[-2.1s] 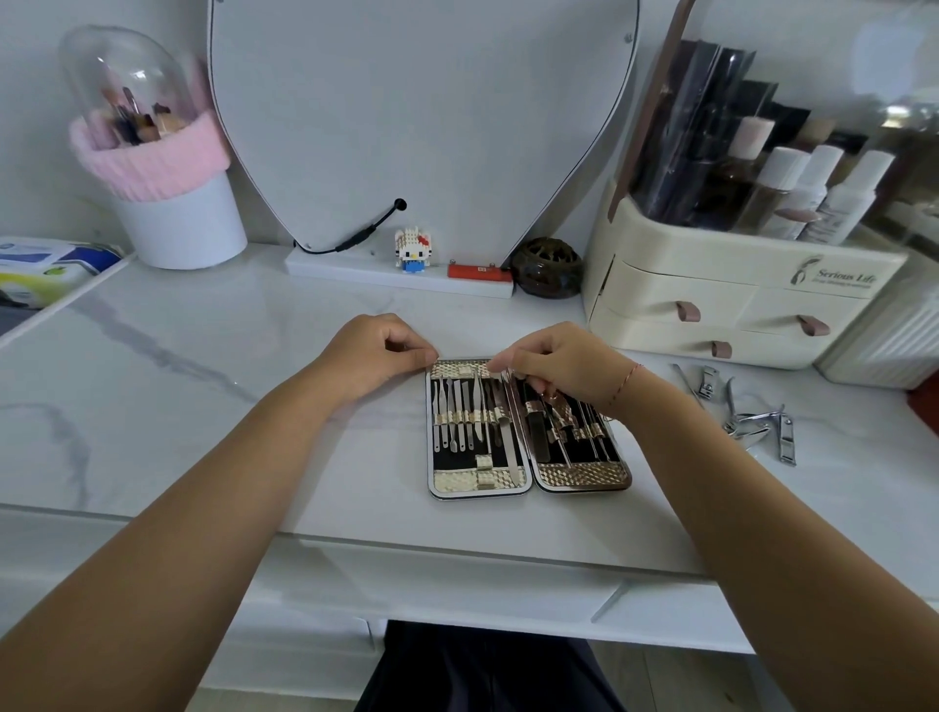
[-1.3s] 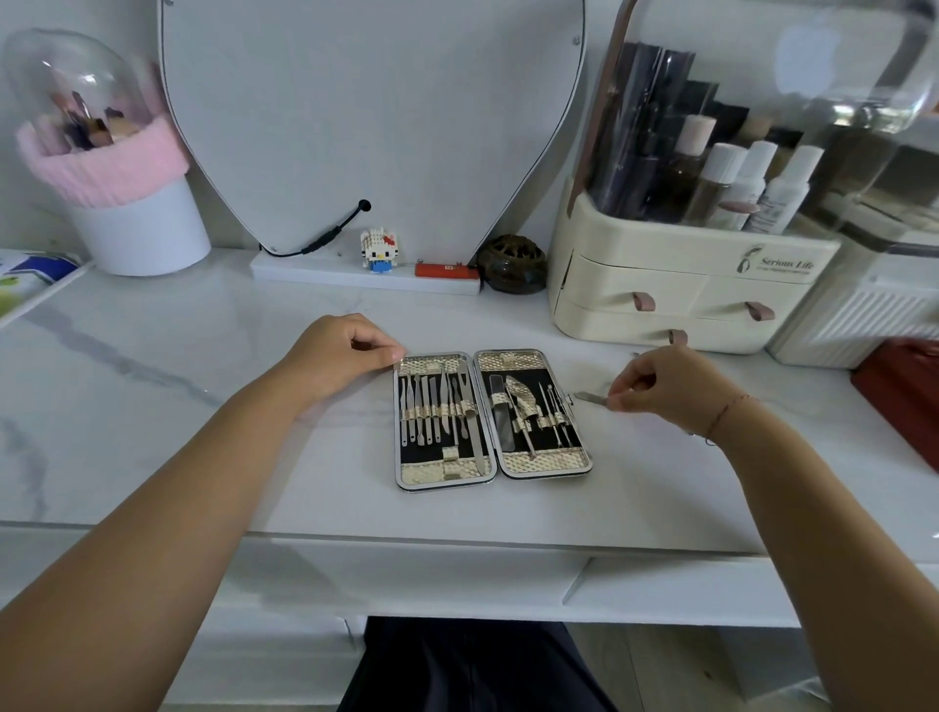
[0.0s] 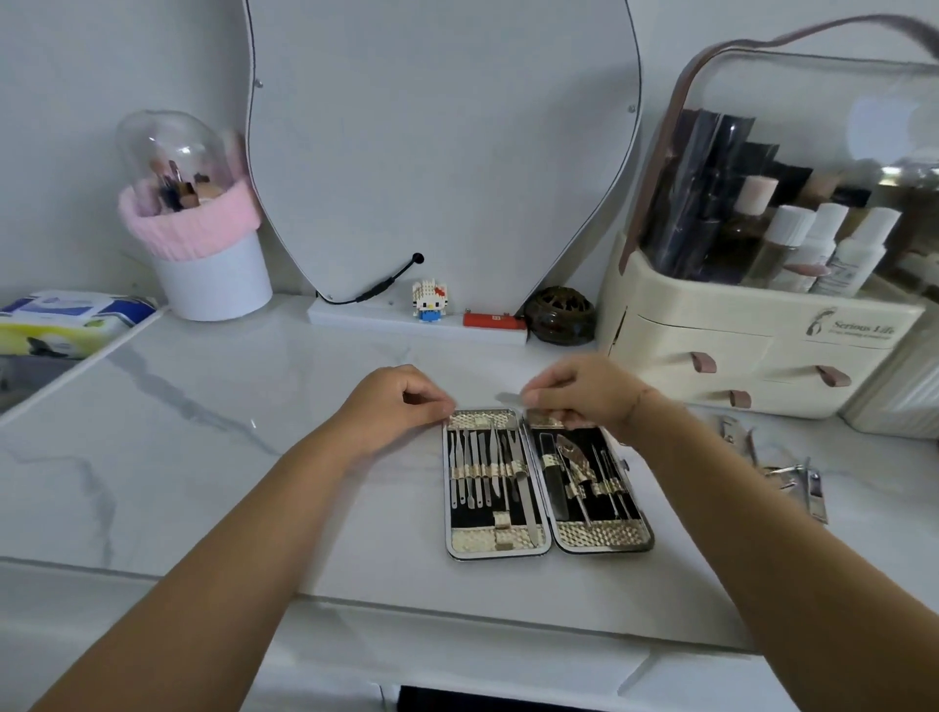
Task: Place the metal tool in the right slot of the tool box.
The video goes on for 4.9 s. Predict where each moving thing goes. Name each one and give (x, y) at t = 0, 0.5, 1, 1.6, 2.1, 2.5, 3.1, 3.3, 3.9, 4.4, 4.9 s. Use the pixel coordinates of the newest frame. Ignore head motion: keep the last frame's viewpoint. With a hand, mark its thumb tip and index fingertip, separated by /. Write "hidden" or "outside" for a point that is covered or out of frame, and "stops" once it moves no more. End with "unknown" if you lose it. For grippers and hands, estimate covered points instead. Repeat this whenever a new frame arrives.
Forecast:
flat metal tweezers: (516, 399) (510, 418) (499, 419) (507, 419) (483, 422) stops
thin metal pick: (700, 433) (700, 433) (700, 433) (700, 433) (700, 433) (700, 433) (700, 433) (705, 434) (717, 435) (654, 451) (629, 457)
right hand: (529, 401)/(524, 400) (525, 410)/(518, 410) (506, 410)/(507, 414) (526, 417)/(528, 415) (495, 415)/(496, 417) (508, 419)/(508, 418) (688, 425)/(699, 430) (684, 431)/(700, 439) (722, 429)/(714, 426) (676, 450)/(670, 452) (626, 442)/(632, 455)

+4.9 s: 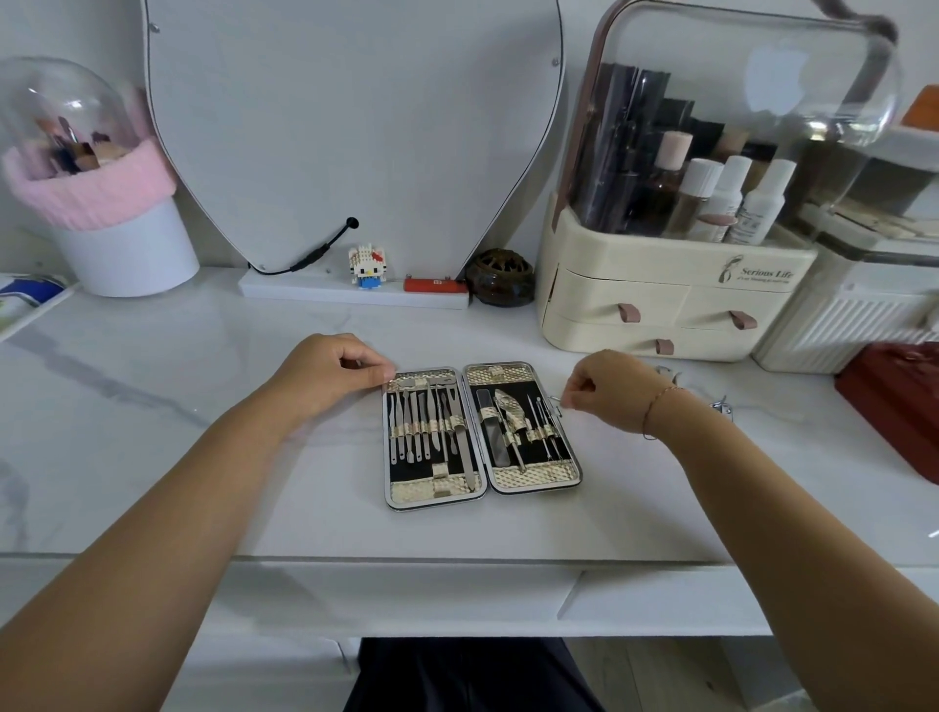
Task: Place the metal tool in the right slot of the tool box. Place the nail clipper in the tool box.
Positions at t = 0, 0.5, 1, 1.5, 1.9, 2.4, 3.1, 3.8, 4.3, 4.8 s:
thin metal pick: (565, 407) (554, 386) (543, 402) (544, 408) (545, 420) stops
straight-edge silver nail clipper: (659, 382) (659, 382) (659, 382) (659, 382) (659, 382) (659, 382) (650, 388) (613, 396) (520, 328) (484, 345)
left hand: (396, 374)/(398, 368) (396, 372)/(399, 368) (395, 372)/(398, 368) (395, 372)/(397, 367) (394, 373)/(397, 367) (395, 373)/(396, 371) (395, 371)/(397, 368) (396, 371)/(398, 368) (443, 313)/(449, 308) (474, 346)/(482, 321)
right hand: (560, 392)/(567, 405) (547, 371)/(540, 352) (531, 368)/(527, 360) (528, 372)/(528, 371) (533, 392)/(531, 389) (658, 367)/(665, 371) (649, 382)/(645, 392) (617, 396)/(622, 395) (525, 335)/(520, 337) (476, 349)/(481, 337)

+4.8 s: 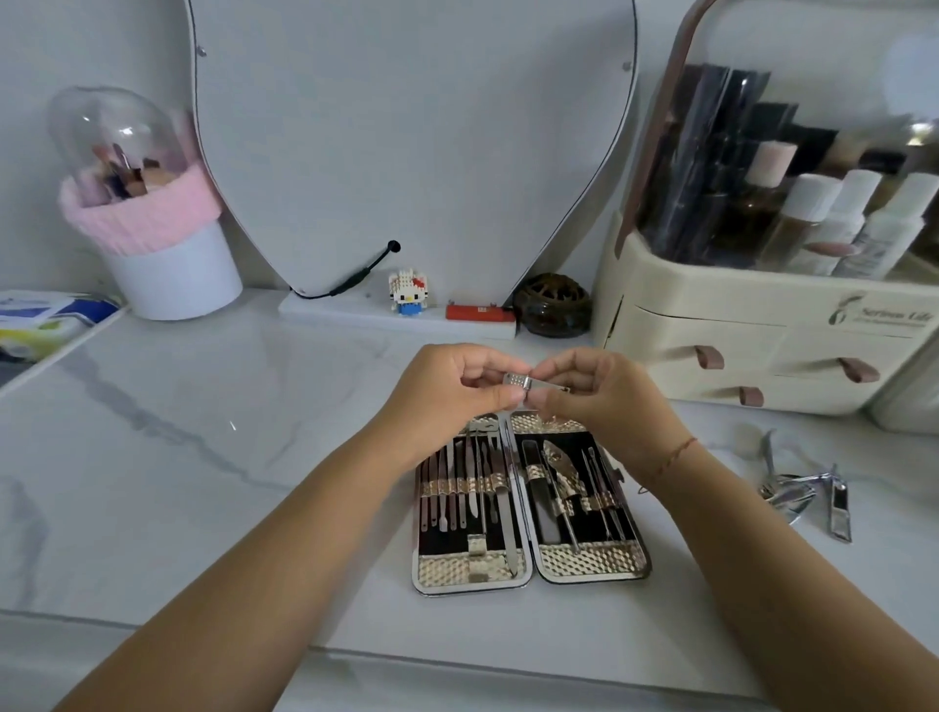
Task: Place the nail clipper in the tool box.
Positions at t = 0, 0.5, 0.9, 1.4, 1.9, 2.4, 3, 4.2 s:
straight-edge silver nail clipper: (531, 385) (527, 382) (519, 382) (531, 386) (533, 537) (528, 537) (521, 539) (462, 551)
left hand: (521, 393)/(531, 364) (506, 392)/(517, 375) (489, 378)/(499, 370) (497, 380)/(501, 366) (420, 537)/(420, 419) (419, 557)/(426, 427) stops
right hand: (523, 397)/(529, 382) (530, 366)/(540, 369) (529, 378)/(531, 375) (574, 355)/(554, 368) (590, 495)/(574, 514) (578, 486)/(561, 510) (565, 488)/(552, 518) (491, 503)/(482, 521)

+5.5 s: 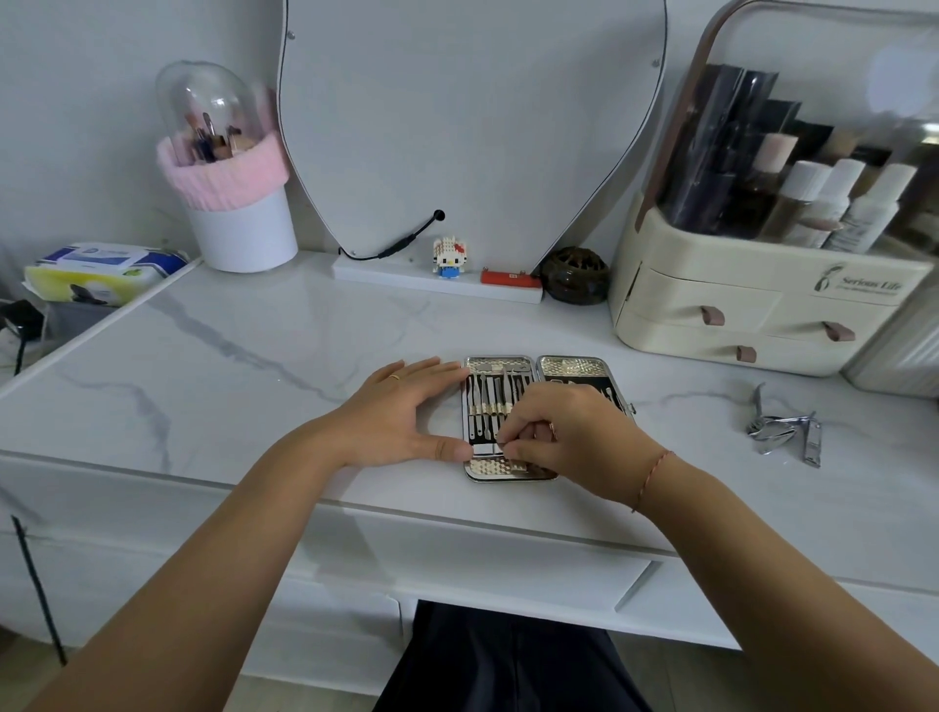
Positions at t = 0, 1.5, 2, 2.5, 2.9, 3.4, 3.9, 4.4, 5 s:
straight-edge silver nail clipper: (490, 448) (522, 452) stops
slanted silver nail clipper: (778, 437) (778, 437) (786, 445) (755, 435) (578, 394) (527, 385) (531, 380) (528, 369) (513, 422)
left hand: (474, 451)/(470, 365) (479, 434)/(478, 362) (482, 435)/(476, 360) (481, 404)/(472, 370) (591, 410)/(592, 424) (521, 391)/(536, 407) (506, 380)/(528, 397) (538, 382)/(524, 372) (514, 408)/(521, 394)
right hand: (502, 446)/(498, 441) (765, 437)/(769, 421) (778, 439)/(776, 438) (769, 444)/(772, 436) (587, 411)/(591, 406) (533, 400)/(525, 395) (564, 383)/(553, 371) (535, 379)/(516, 370) (521, 420)/(516, 426)

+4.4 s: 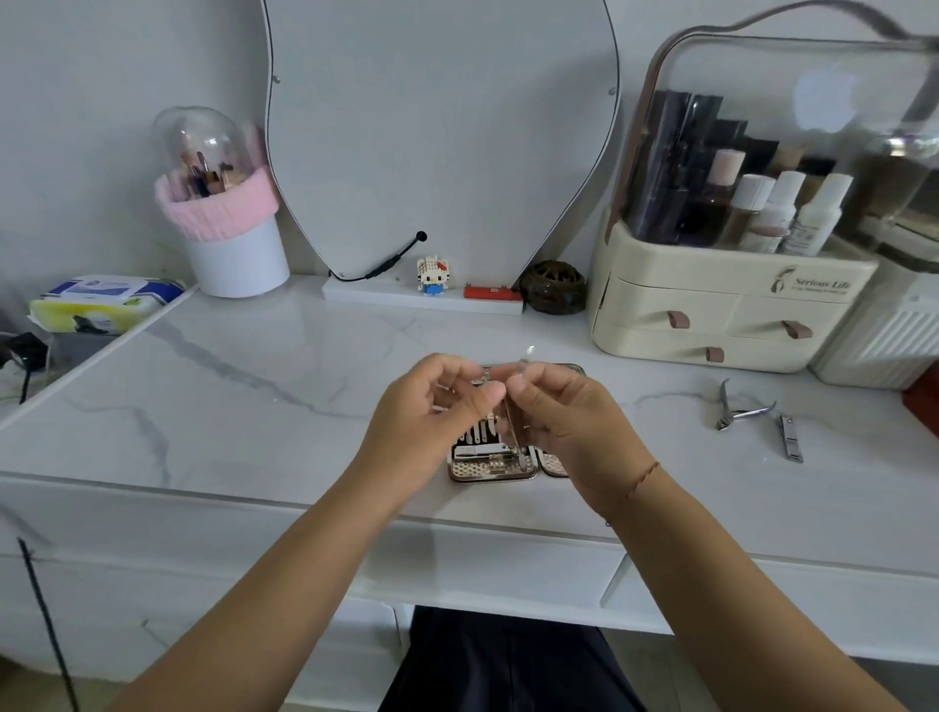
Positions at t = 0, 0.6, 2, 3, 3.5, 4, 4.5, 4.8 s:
slanted silver nail clipper: (499, 374) (486, 425) (467, 464) (495, 472) (500, 473) (505, 474) (492, 459) (491, 460)
left hand: (506, 386)/(495, 378) (485, 411)/(492, 398) (453, 452)/(460, 444) (501, 465)/(506, 451) (497, 482)/(492, 458) (503, 496)/(495, 460) (499, 459)/(489, 440) (505, 458)/(495, 445)
right hand: (506, 384)/(488, 377) (495, 423)/(491, 428) (570, 432)/(565, 431) (556, 434)/(560, 431) (451, 454)/(474, 459) (526, 465)/(538, 468) (572, 452)/(572, 443) (719, 395)/(712, 394)

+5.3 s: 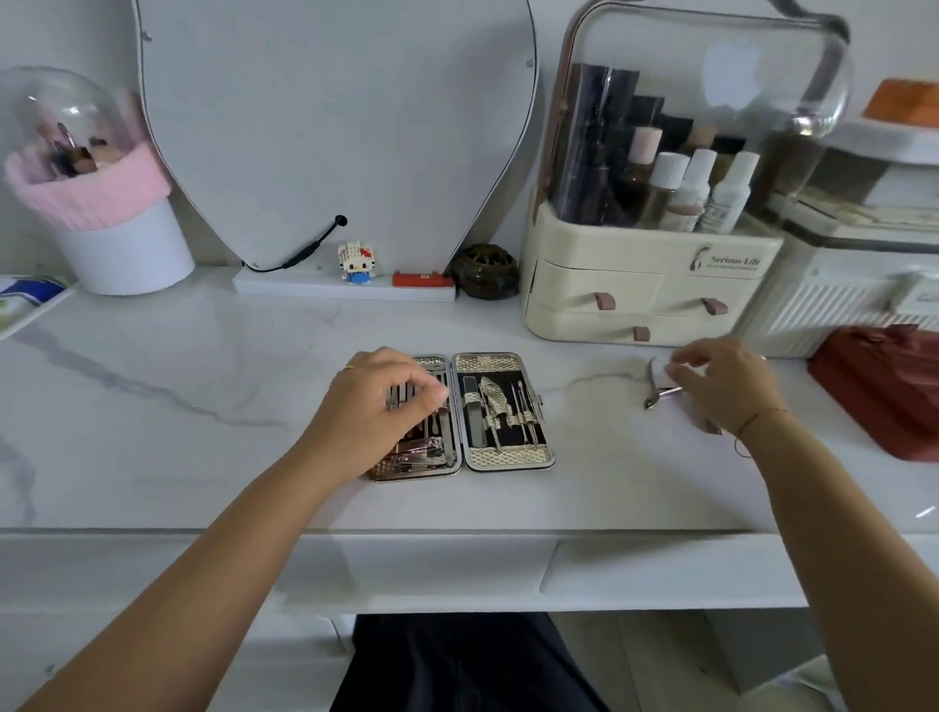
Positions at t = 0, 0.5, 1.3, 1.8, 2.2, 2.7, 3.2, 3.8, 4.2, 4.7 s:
silver cuticle nipper: (660, 389) (653, 391) (549, 337) (518, 354) (514, 351) (510, 367) (506, 352) (480, 356) (481, 365) (483, 369)
left hand: (447, 387)/(446, 389) (496, 374)/(488, 367) (504, 373)/(501, 372) (506, 381)/(506, 379) (508, 384)/(507, 379) (505, 375)/(505, 370) (508, 372)/(503, 371) (479, 354)/(488, 328) (479, 356)/(491, 340) (485, 362)/(493, 345)
right hand: (666, 365)/(669, 364) (666, 372)/(663, 374) (588, 323)/(579, 334) (545, 332)/(545, 344) (516, 327)/(521, 345) (517, 351)/(506, 363) (514, 364)/(505, 362) (488, 376)/(495, 382) (483, 377)/(488, 375) (500, 383)/(492, 366)

